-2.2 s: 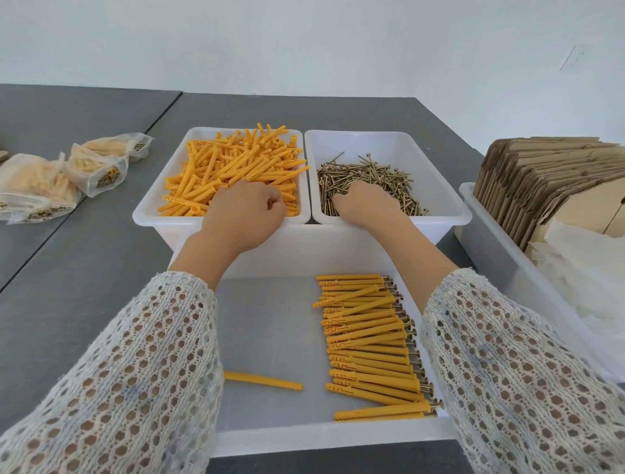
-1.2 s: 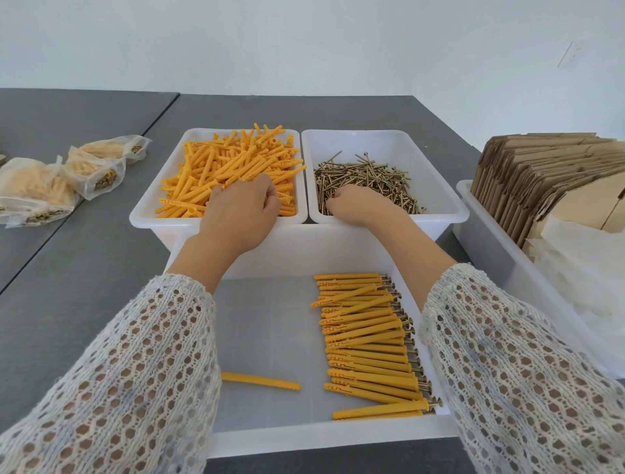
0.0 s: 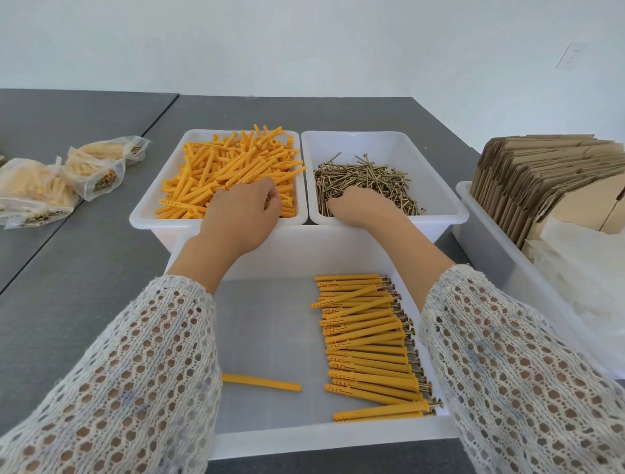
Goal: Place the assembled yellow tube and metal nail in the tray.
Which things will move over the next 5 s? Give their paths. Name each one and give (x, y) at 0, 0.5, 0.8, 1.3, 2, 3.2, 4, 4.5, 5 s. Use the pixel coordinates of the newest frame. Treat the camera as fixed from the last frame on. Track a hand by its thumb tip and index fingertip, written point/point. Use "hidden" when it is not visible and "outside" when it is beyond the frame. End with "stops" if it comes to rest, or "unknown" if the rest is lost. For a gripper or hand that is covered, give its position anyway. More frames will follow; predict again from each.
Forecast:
yellow plastic tube: hidden hidden hidden hidden (279, 181) (286, 180) (290, 183) stops
left hand: (273, 191)/(274, 199) (272, 191)/(274, 202) (271, 191)/(274, 202) (270, 192)/(273, 202) (260, 178)/(272, 178) (274, 178)/(284, 178) (283, 182)/(292, 182) stops
right hand: (335, 201)/(342, 214) (339, 199)/(347, 206) (338, 197)/(347, 202) (341, 195)/(349, 199) (330, 158)/(319, 162) (337, 157)/(320, 165) (335, 154)/(316, 164) (327, 158)/(307, 169) (340, 157)/(322, 165)

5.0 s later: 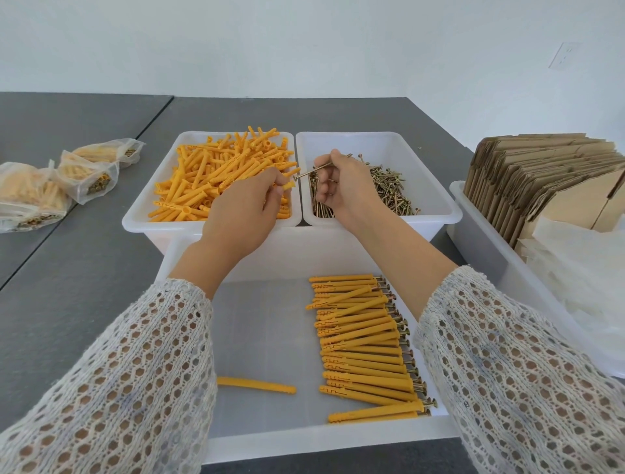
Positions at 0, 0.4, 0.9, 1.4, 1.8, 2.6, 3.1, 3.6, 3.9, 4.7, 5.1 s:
yellow plastic tube: (286, 186) (285, 185) (285, 189) (285, 186) (279, 184) (279, 177) (290, 182) (301, 187) (307, 190) (372, 271) (364, 284)
metal nail: (316, 169) (316, 169) (316, 170) (317, 169) (313, 168) (300, 159) (279, 176) (295, 188) (317, 208) (383, 266) hidden
left hand: (276, 184)/(284, 185) (275, 184)/(283, 186) (274, 185)/(282, 186) (273, 184)/(282, 186) (268, 182)/(278, 185) (266, 174)/(271, 175) (250, 175)/(256, 173) (269, 182)/(281, 179) (296, 189)/(304, 181) (375, 267)/(363, 266) (375, 299)/(355, 294)
right hand: (333, 158)/(315, 166) (327, 158)/(309, 168) (327, 160)/(310, 170) (326, 158)/(308, 170) (323, 156)/(303, 169) (307, 169)/(297, 159) (300, 177)/(282, 177) (302, 180)/(288, 185) (309, 150)/(296, 171) (353, 174)/(340, 170) (346, 177)/(332, 172)

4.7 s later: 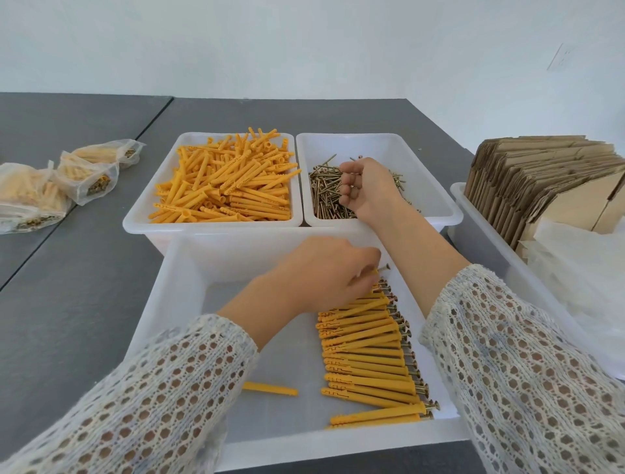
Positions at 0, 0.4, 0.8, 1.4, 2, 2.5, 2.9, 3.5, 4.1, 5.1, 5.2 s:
yellow plastic tube: (373, 273) (365, 285) (356, 298) (344, 315) stops
left hand: (377, 268)/(364, 268) (376, 300)/(356, 296) (384, 293)/(363, 289) (306, 190)/(304, 202) (282, 206)/(285, 218) (272, 198)/(273, 221) (275, 191)/(281, 197) (279, 189)/(276, 205) (283, 192)/(276, 212) stops
right hand: (354, 175)/(341, 171) (346, 178)/(333, 174) (340, 179)/(329, 178) (332, 186)/(328, 197) (324, 194)/(331, 200) (322, 203)/(327, 214) (324, 200)/(331, 210) (331, 181)/(325, 185) (339, 187)/(324, 185) (332, 191)/(336, 198) (332, 186)/(336, 196)

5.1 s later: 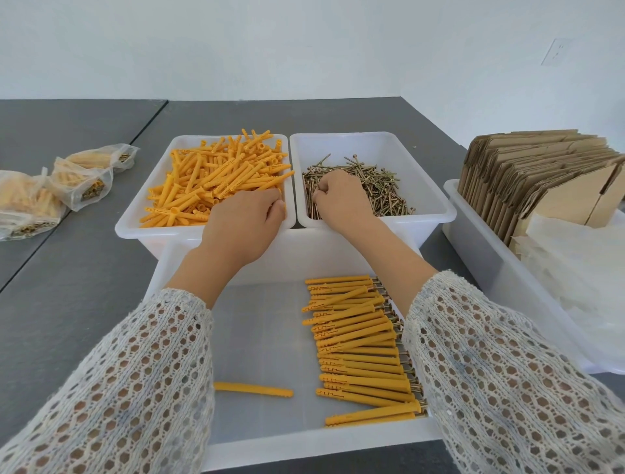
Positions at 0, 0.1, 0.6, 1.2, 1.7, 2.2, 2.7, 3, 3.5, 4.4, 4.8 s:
metal nail: hidden hidden hidden (286, 187) (282, 195) (280, 198) (280, 201) (281, 199) (282, 203) hidden hidden
left hand: (276, 195)/(270, 216) (276, 195)/(270, 216) (276, 195)/(268, 217) (263, 186)/(265, 198) (264, 189)/(269, 198) (269, 192)/(270, 199) (268, 195)/(273, 209) (267, 192)/(272, 204) (273, 193)/(274, 202) (277, 198)/(281, 205) (278, 200)/(282, 209)
right hand: (325, 191)/(330, 198) (325, 186)/(329, 196) (317, 178)/(315, 189) (301, 189)/(282, 186) (293, 195)/(278, 194) (292, 198)/(279, 199) (293, 200)/(282, 202) (293, 199)/(282, 205) (293, 203)/(287, 210) (292, 197)/(284, 203) (295, 193)/(283, 202)

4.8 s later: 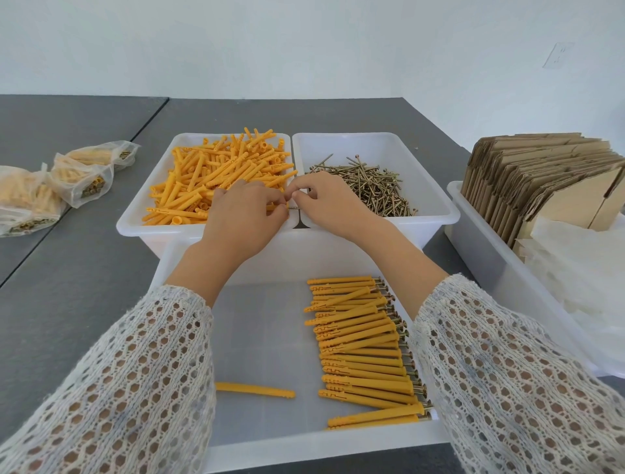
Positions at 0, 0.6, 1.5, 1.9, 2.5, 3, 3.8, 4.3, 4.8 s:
yellow plastic tube: hidden hidden (364, 260) (392, 325) (392, 330) hidden hidden hidden hidden
metal nail: hidden (303, 203) (373, 258) hidden hidden hidden hidden hidden hidden
left hand: (281, 199)/(285, 208) (286, 195)/(284, 202) (367, 255)/(356, 263) (388, 313)/(367, 315) (402, 326)/(378, 316) (401, 287)/(373, 293) (270, 202)/(263, 199) (268, 199)/(271, 199) (263, 183)/(275, 177)
right hand: (298, 193)/(286, 202) (307, 162)/(298, 188) (360, 153)/(334, 157) (349, 156)/(331, 158) (343, 159)/(327, 160) (330, 171)/(319, 174) (323, 205)/(334, 217) (327, 194)/(338, 198) (332, 177)/(325, 169)

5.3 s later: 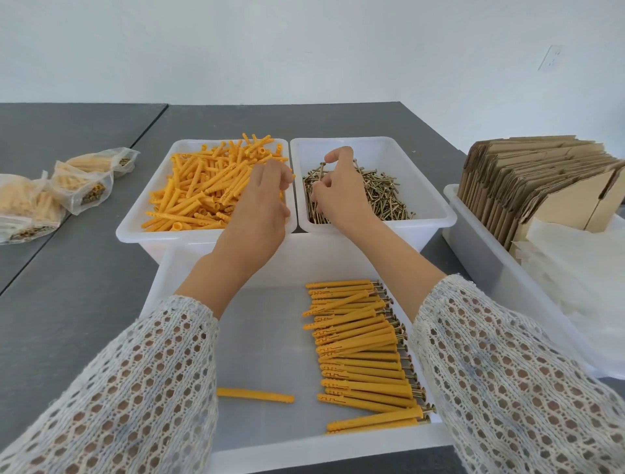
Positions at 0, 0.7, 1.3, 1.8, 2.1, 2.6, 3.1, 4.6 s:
yellow plastic tube: hidden (298, 195) (298, 204) (298, 211) (298, 215) hidden hidden (390, 348)
metal nail: hidden hidden (313, 196) (312, 198) (313, 217) (319, 192) (315, 181) (409, 350)
left hand: (266, 207)/(289, 184) (296, 192)/(305, 188) (303, 202)/(298, 196) (306, 207)/(299, 201) (308, 213)/(303, 211) (312, 198)/(290, 226) (301, 190)/(285, 223) (396, 355)/(395, 330)
right hand: (324, 187)/(326, 163) (324, 187)/(329, 166) (328, 186)/(331, 167) (324, 186)/(327, 168) (313, 191)/(305, 184) (327, 175)/(319, 173) (329, 166)/(334, 160) (354, 176)/(344, 174)

